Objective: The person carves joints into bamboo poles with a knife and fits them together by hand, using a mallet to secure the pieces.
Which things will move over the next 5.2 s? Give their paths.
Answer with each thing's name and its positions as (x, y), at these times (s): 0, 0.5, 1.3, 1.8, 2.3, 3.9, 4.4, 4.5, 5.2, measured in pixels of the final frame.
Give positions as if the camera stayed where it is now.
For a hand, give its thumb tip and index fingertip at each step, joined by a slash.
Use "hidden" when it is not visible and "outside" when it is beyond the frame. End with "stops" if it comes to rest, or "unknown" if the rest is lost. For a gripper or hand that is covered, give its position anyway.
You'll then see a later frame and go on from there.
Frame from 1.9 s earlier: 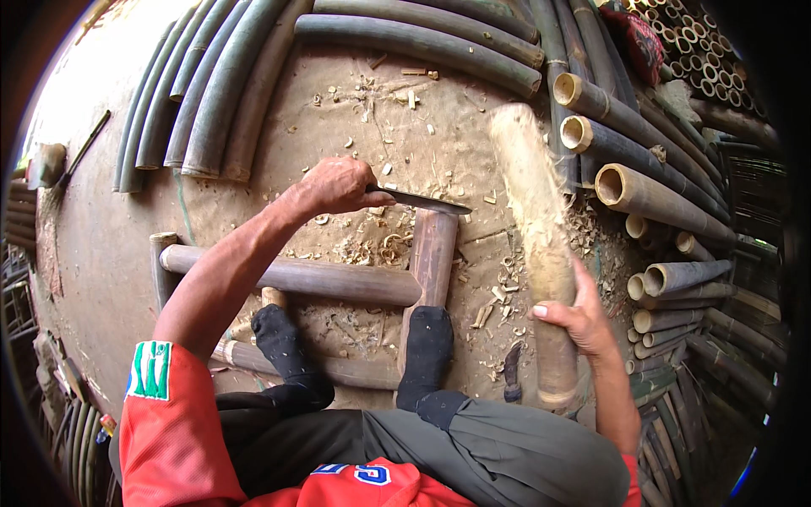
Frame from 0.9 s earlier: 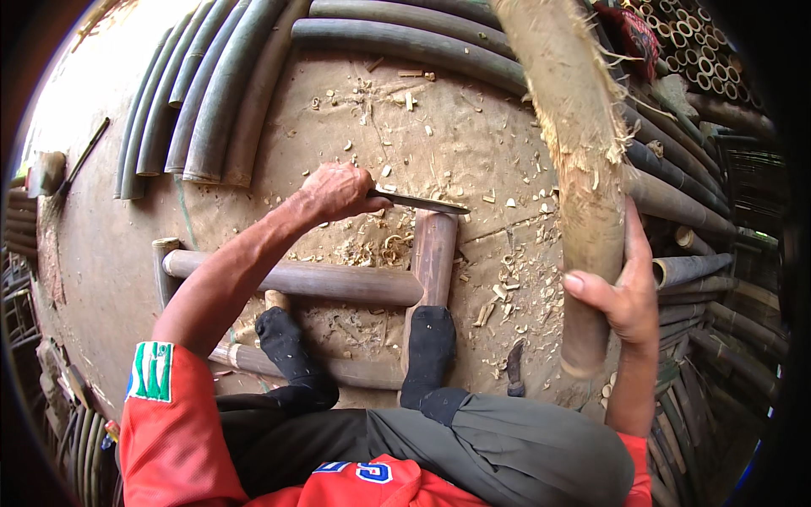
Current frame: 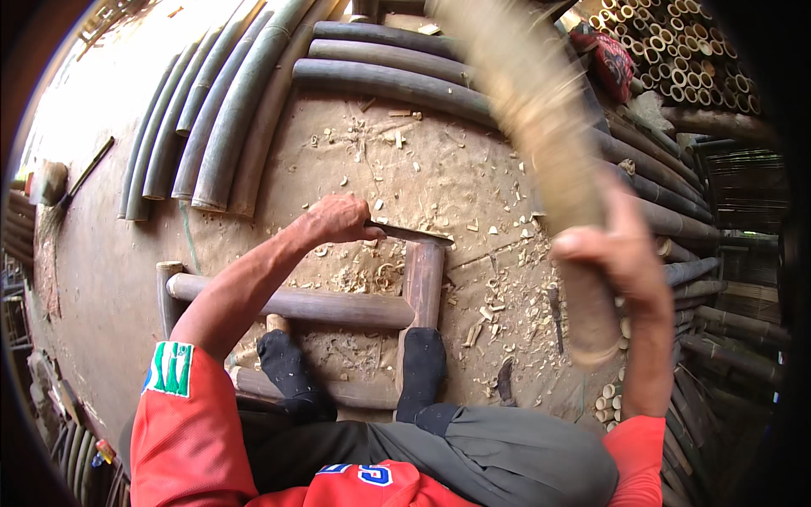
long knife with dark handle: (398, 232) (398, 232) (418, 225) (392, 286) stops
frayed bamboo mallet: (561, 165) (531, 194) (544, 236) (516, 250) (501, 261) (456, 335) (463, 314) (459, 357) (476, 291)
left hand: (380, 238)/(354, 229) (381, 239)/(354, 229) (387, 209)/(370, 203) (359, 290)/(352, 273) (358, 293)/(351, 280) (346, 282)/(345, 278) (347, 279)/(344, 277) (347, 280)/(345, 277) (352, 275)/(349, 274)
right hand: (569, 231)/(562, 170) (536, 253)/(542, 193) (544, 308)/(539, 261) (511, 302)/(515, 259) (497, 309)/(510, 266) (488, 323)/(476, 305) (489, 313)/(480, 294) (478, 330)/(474, 315) (501, 290)/(495, 271)

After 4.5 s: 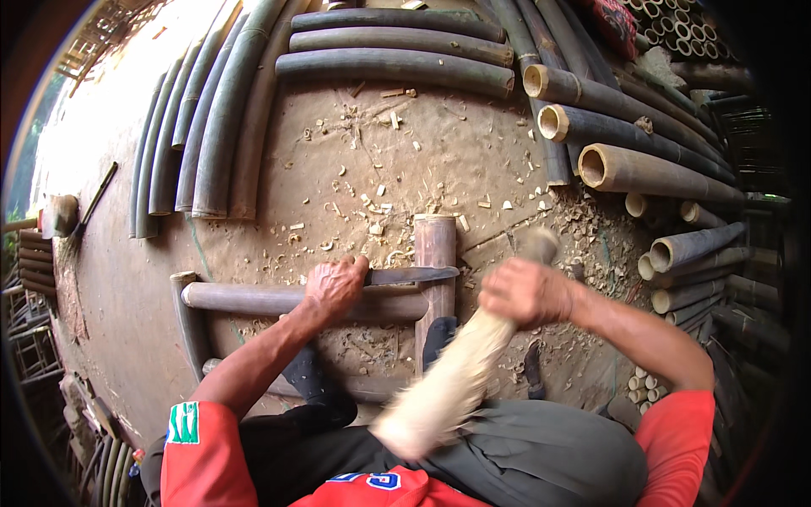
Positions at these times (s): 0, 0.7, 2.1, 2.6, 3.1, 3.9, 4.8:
long knife with dark handle: (397, 275) (398, 274) (394, 270) (422, 284) (409, 217) (404, 219) (403, 222)
frayed bamboo mallet: (474, 345) (488, 272) (479, 275) (526, 222) (518, 232) (502, 244) (479, 244)
left hand: (353, 273)/(352, 271) (358, 267)/(356, 267) (360, 266)/(356, 260) (402, 320)/(387, 310) (395, 224)/(365, 226) (387, 230)/(364, 224) (390, 230)/(364, 221)
right hand: (493, 314)/(486, 299) (515, 269)/(506, 249) (514, 280)/(504, 249) (530, 269)/(525, 222) (516, 286)/(519, 234) (499, 277)/(512, 233) (489, 261)/(498, 220)

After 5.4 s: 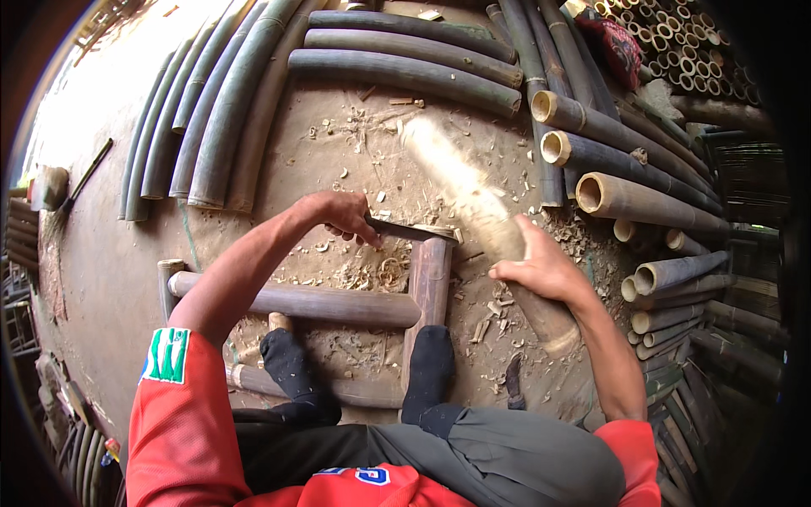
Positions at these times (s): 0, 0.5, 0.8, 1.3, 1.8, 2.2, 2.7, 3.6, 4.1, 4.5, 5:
long knife with dark handle: (397, 229) (398, 232) (395, 282) (393, 282) (389, 280) (389, 278) (388, 277) (388, 273) (395, 272) (400, 290) (404, 221)
frayed bamboo mallet: (498, 232) (531, 240) (511, 247) (472, 316) (477, 299) (461, 337) (482, 288) (482, 275) (477, 328) (471, 237) (521, 247)
left hand: (379, 242)/(356, 240) (369, 227)/(356, 225) (364, 291)/(358, 270) (356, 282)/(350, 280) (347, 277)/(348, 274) (349, 274)/(346, 274) (350, 273)/(348, 270) (353, 265)/(350, 263) (356, 265)/(354, 262) (373, 309)/(360, 294) (387, 224)/(362, 222)
right hand: (496, 272)/(511, 225) (528, 284)/(524, 259) (510, 294)/(517, 246) (501, 309)/(502, 275) (505, 304)/(496, 275) (492, 317)/(483, 298) (508, 292)/(497, 269) (505, 279)/(498, 256) (498, 302)/(486, 279) (511, 288)/(523, 248) (519, 298)/(515, 253)

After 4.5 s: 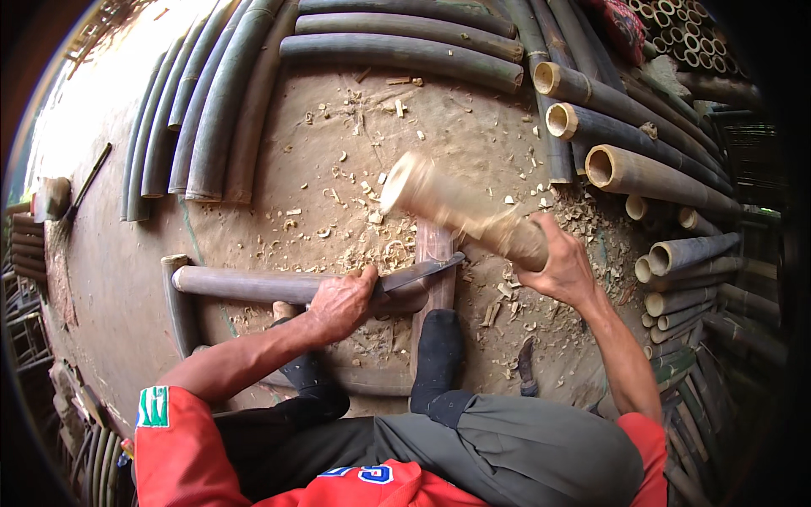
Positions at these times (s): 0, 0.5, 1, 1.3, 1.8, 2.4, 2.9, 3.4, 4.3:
long knife with dark handle: (404, 276) (405, 205) (400, 210) (401, 215) (395, 216) (400, 215) (409, 274) (405, 269) (390, 266)
frayed bamboo mallet: (475, 218) (527, 226) (530, 217) (504, 248) (516, 224) (536, 180) (535, 216) (520, 233) (451, 244)
left hand: (378, 297)/(364, 282) (387, 209)/(363, 208) (384, 218)/(356, 216) (384, 223)/(358, 218) (382, 223)/(359, 216) (380, 230)/(359, 231) (375, 281)/(373, 255) (370, 275)/(365, 261) (355, 267)/(348, 265)
right hand: (519, 270)/(530, 228) (527, 280)/(522, 233) (526, 281)/(533, 223) (504, 278)/(515, 247) (510, 250)/(524, 201) (535, 232)/(539, 169) (532, 264)/(535, 215) (511, 273)/(519, 229) (505, 289)/(500, 239)

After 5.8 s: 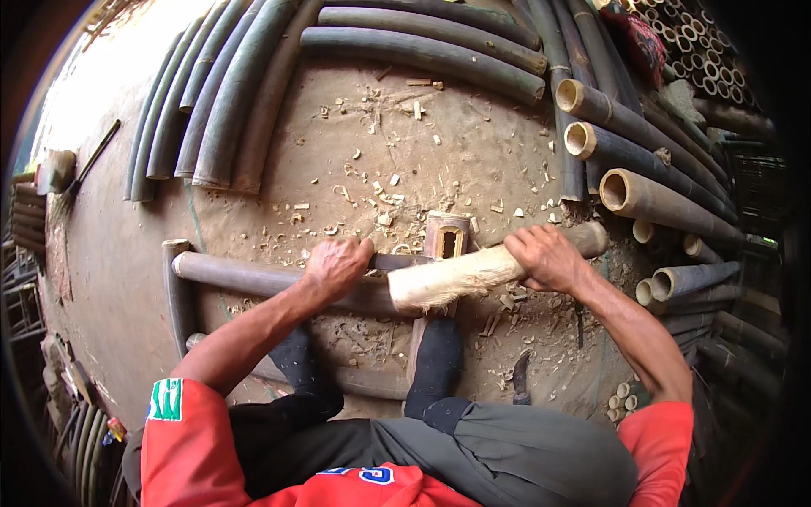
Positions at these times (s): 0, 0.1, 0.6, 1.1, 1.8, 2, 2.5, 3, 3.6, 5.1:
long knife with dark handle: (394, 261) (393, 263) (392, 259) (374, 134) (395, 218) (394, 218) (393, 221) (388, 223) (420, 220) (417, 231)
frayed bamboo mallet: (494, 266) (482, 281) (491, 261) (537, 215) (512, 238) (499, 238) (476, 256) (479, 253) (523, 240) (534, 238)
left hand: (355, 257)/(353, 254) (352, 258)/(350, 255) (360, 252)/(357, 248) (370, 178)/(366, 193) (375, 222)/(346, 217) (372, 224)/(342, 219) (377, 227)/(348, 218) (372, 228)/(339, 222) (406, 228)/(373, 225) (398, 239)/(379, 232)
right hand: (513, 277)/(508, 253) (511, 287)/(504, 261) (518, 264)/(509, 237) (526, 265)/(541, 221) (501, 287)/(528, 233) (485, 292)/(508, 242) (476, 287)/(488, 239) (476, 278)/(483, 225) (510, 276)/(528, 221) (525, 277)/(537, 228)

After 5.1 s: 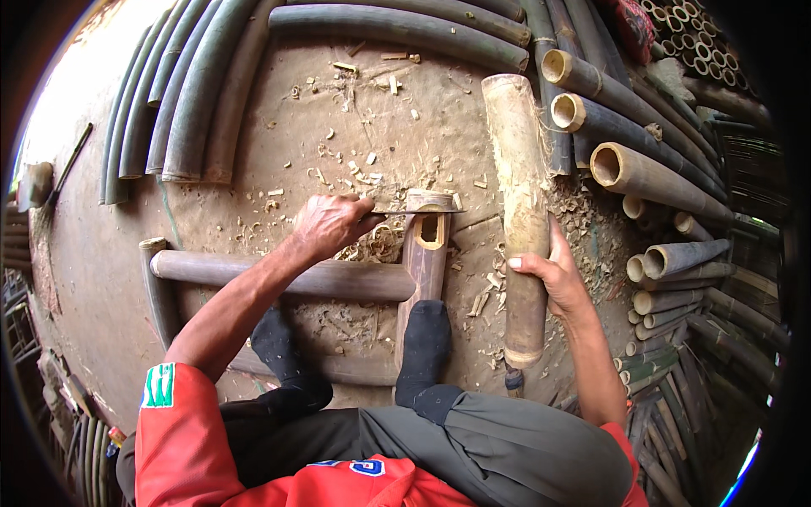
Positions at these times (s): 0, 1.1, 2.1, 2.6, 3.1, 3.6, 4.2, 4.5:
long knife with dark handle: (400, 212) (367, 248) (366, 239) (367, 238) (370, 239) (380, 215) (384, 248) (386, 247)
frayed bamboo mallet: (525, 218) (458, 277) (477, 242) (452, 300) (441, 329) (445, 326) (484, 250) (486, 251)
left hand: (380, 221)/(360, 214) (325, 244)/(322, 245) (325, 234)/(326, 231) (324, 233)/(326, 228) (344, 261)/(335, 254) (360, 227)/(343, 218) (349, 243)/(344, 244) (351, 241)/(347, 240)
right hand: (516, 259)/(527, 207) (495, 280)/(472, 241) (500, 246)/(488, 217) (482, 274)/(466, 255) (477, 346)/(459, 303) (478, 347)/(468, 301) (511, 252)/(494, 223) (506, 250)/(493, 225)

